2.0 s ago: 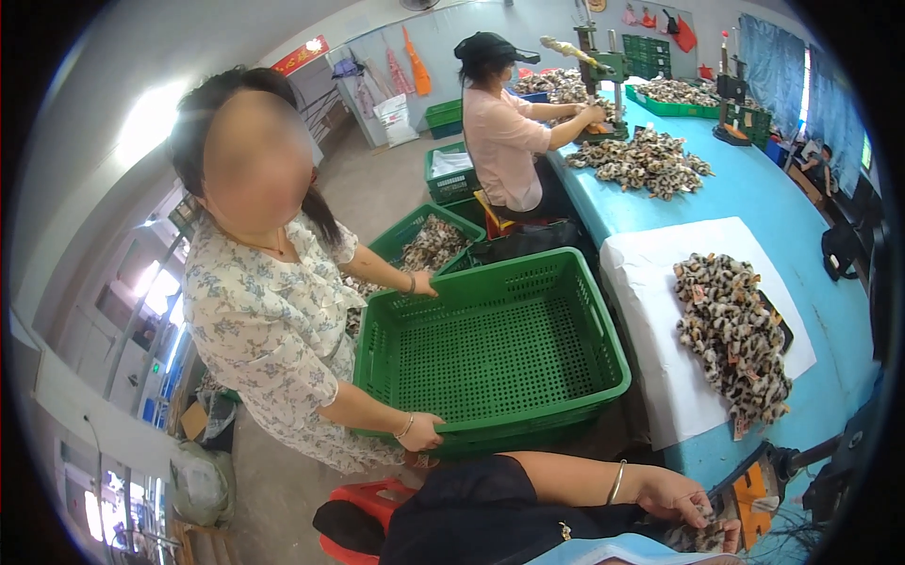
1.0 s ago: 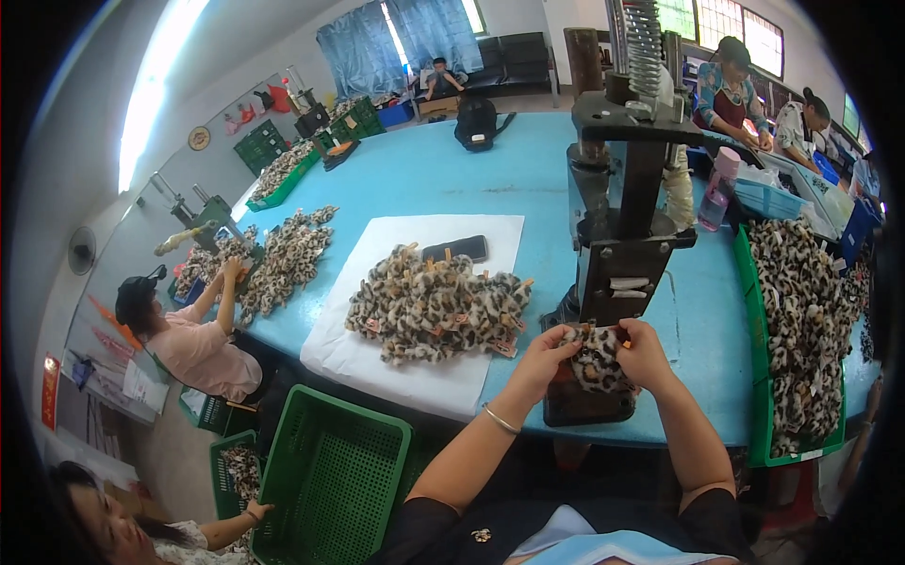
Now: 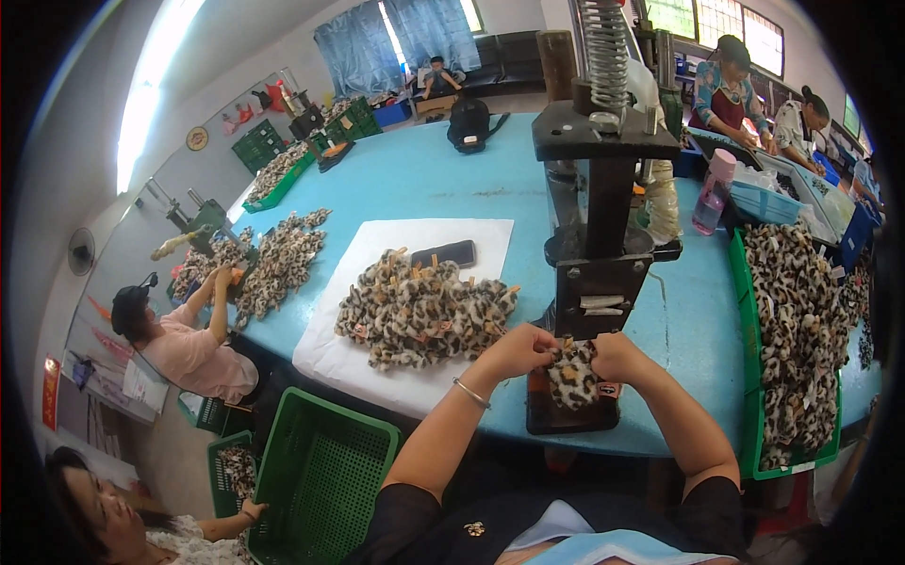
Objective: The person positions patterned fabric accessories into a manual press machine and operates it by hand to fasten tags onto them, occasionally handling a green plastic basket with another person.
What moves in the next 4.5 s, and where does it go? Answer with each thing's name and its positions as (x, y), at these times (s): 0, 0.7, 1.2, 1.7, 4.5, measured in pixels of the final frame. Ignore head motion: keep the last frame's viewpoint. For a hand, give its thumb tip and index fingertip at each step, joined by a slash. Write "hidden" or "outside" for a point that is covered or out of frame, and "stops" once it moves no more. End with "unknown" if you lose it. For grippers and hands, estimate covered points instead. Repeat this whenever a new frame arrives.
leopard-print plush pouch: (573, 374) (580, 375) (584, 370) (584, 371) (589, 355)
left hand: (554, 356)/(559, 355) (588, 366)/(574, 350) (586, 372)/(575, 352) (585, 369)/(577, 347) (575, 328)/(563, 343)
right hand: (598, 357)/(587, 354) (592, 360)/(589, 353) (583, 354)/(583, 353) (592, 352)/(594, 352) (683, 294)/(678, 287)

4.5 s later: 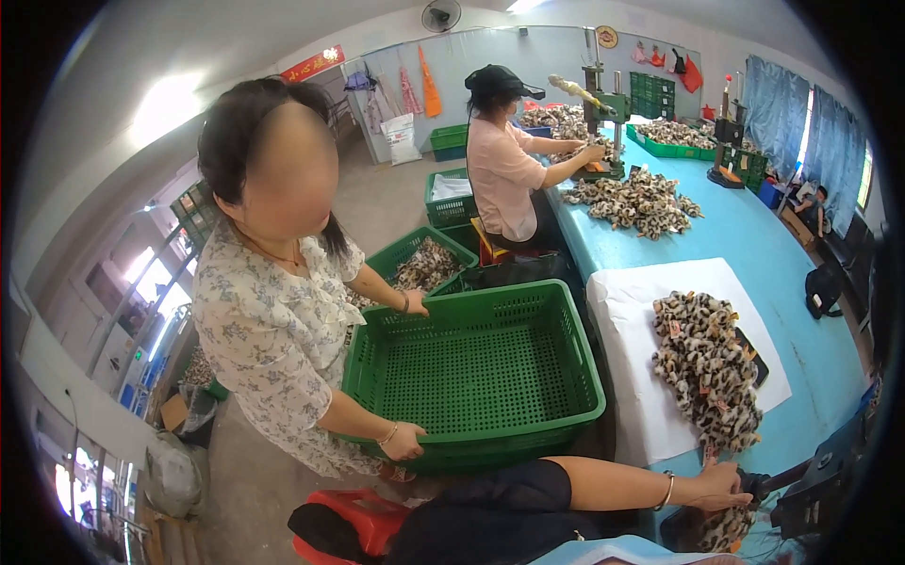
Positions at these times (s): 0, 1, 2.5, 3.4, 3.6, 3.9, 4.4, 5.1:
leopard-print plush pouch: (721, 527) (727, 527) (701, 540) (712, 535) stops
left hand: (744, 502)/(724, 500) (738, 525)/(741, 512) (721, 512)/(725, 514) (722, 530)/(725, 526) (721, 529)/(724, 525) (719, 529)/(727, 524) stops

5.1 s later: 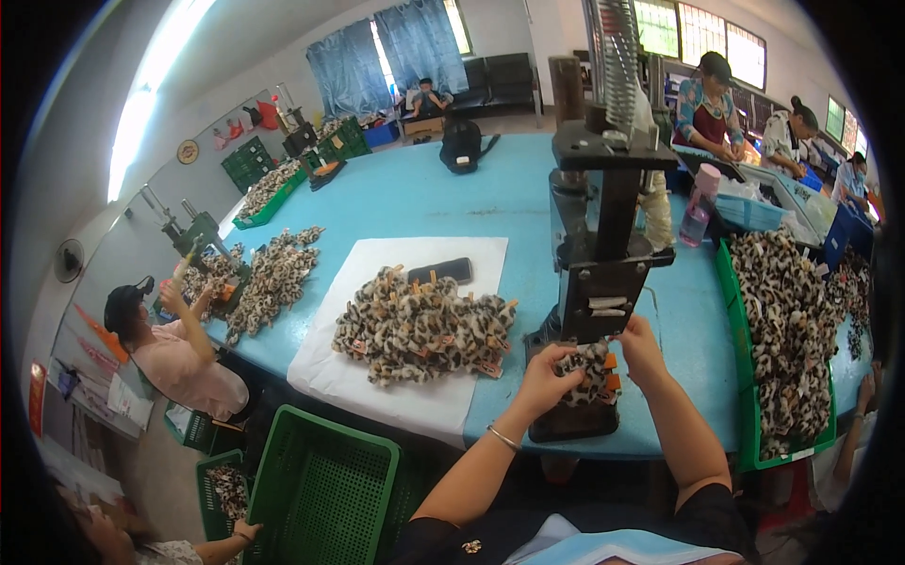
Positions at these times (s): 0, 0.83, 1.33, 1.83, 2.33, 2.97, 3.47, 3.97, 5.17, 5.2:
leopard-print plush pouch: (585, 373) (582, 375) (594, 374) (587, 366) (576, 358) (574, 361) (573, 373) (577, 386) (534, 423) (534, 422)
cloth-wrapped press lever: (655, 181) (655, 181) (730, 276) hidden hidden hidden hidden hidden hidden hidden
left hand: (582, 374)/(580, 356) (579, 375)/(580, 362) (586, 368)/(587, 352) (581, 362)/(561, 342) (576, 344)/(572, 351) (582, 369)/(574, 359) (580, 384)/(575, 370) (589, 394)/(579, 391) (540, 413)/(532, 416) (542, 414)/(533, 416)
right hand: (602, 328)/(597, 321) (688, 180)/(686, 165) (786, 250)/(766, 260) unknown

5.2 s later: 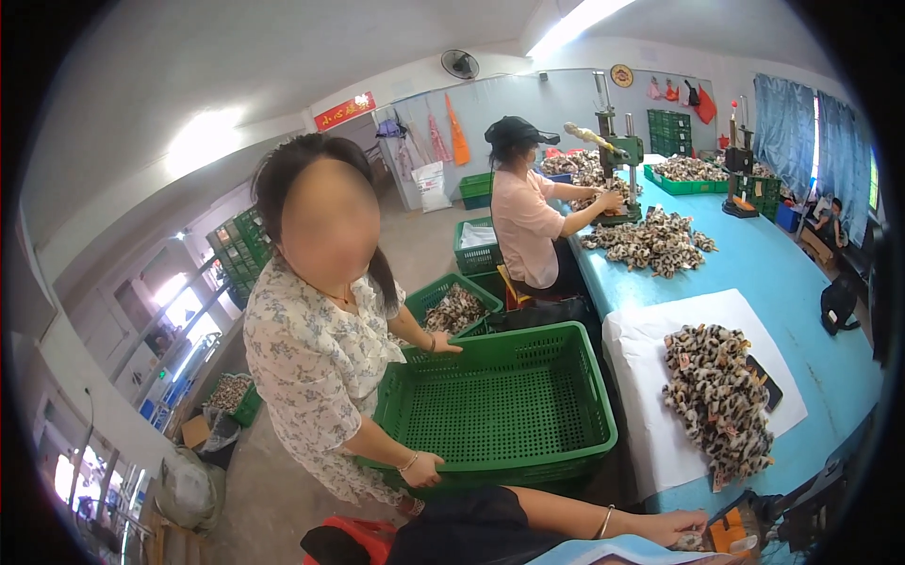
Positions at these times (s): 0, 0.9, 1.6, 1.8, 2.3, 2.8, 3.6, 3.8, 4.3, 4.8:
leopard-print plush pouch: (687, 541) (689, 546) outside outside (719, 548) (705, 563) (723, 559) (728, 561) (729, 558) (716, 524)
left hand: (698, 543)/(693, 537) (698, 548)/(694, 540) outside outside (733, 537)/(738, 529) (733, 536)/(738, 532) (725, 547)/(746, 533) (726, 549)/(750, 536) (723, 548)/(749, 537) (707, 550)/(731, 522)
right hand: (672, 560)/(679, 562) outside/(681, 564) outside outside (734, 549)/(747, 549) (733, 558)/(736, 556) unknown

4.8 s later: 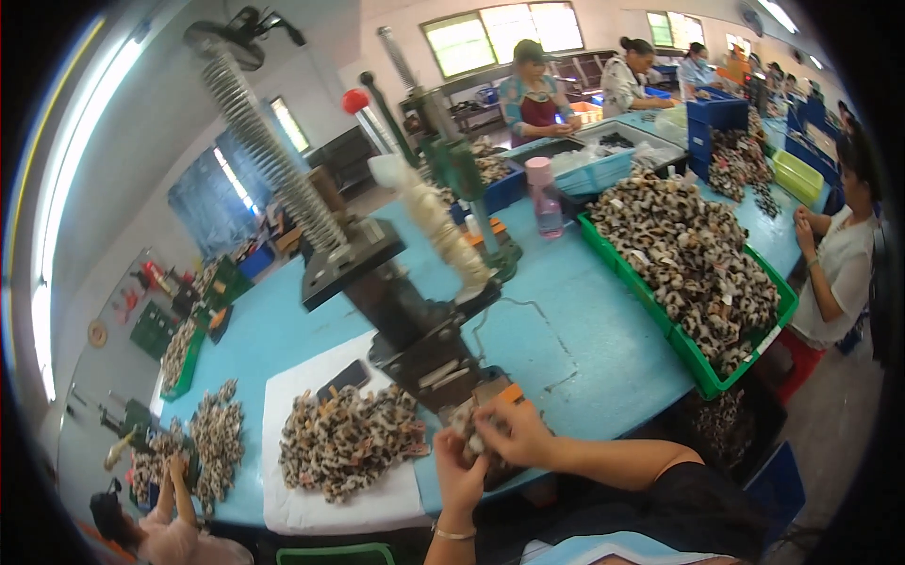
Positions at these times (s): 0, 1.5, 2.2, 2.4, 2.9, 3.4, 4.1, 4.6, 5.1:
leopard-print plush pouch: (472, 429) (347, 413) stops
leopard-print plush pouch: hidden (515, 456) (488, 419) (499, 425) (502, 431) (498, 424) (497, 417) stops
cloth-wrapped press lever: (436, 223) (436, 223) (436, 223) (436, 223) (436, 223) (436, 223) (436, 223) (459, 219) (487, 230)
left hand: (490, 451)/(462, 433) (495, 448)/(497, 436) (470, 415)/(475, 407) (471, 419)/(480, 413) (473, 432)/(483, 428) (496, 417)/(484, 407) (500, 412)/(482, 405) stops
right hand: (477, 436)/(476, 410) (520, 428)/(511, 436) (511, 398)/(493, 389) (514, 403)/(490, 394) (507, 401)/(493, 403) (496, 402)/(485, 391) (488, 393)/(490, 393) (419, 136)/(411, 161) (490, 149)/(456, 152)

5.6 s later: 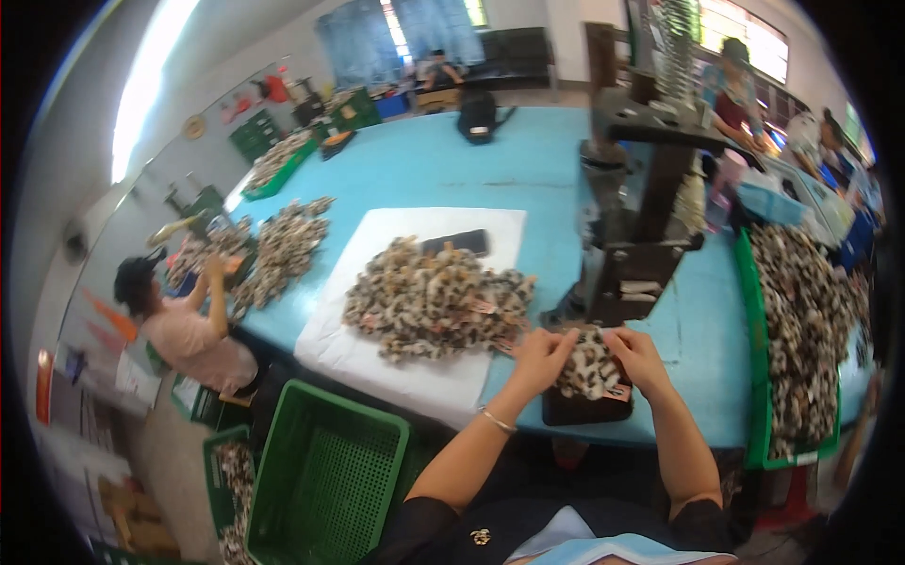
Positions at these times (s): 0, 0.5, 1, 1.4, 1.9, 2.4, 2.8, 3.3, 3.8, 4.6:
leopard-print plush pouch: (588, 364) (612, 354) (547, 352) (527, 383) (540, 394) (553, 402) (546, 393) stops
left hand: (577, 339)/(565, 353) (607, 344)/(595, 333) (577, 351)/(560, 337) (547, 389)/(538, 373) (552, 409)/(541, 398) (557, 410)/(544, 397) (544, 404)/(528, 396) (540, 389)/(531, 390) stops
right hand: (608, 342)/(602, 340) (638, 333)/(646, 325) (570, 390)/(566, 366) (544, 394)/(547, 376) (563, 398)/(561, 387) (562, 410)/(558, 395) (560, 388)/(556, 367) (554, 385)/(556, 367) (554, 385)/(558, 367) (555, 391)/(564, 373)

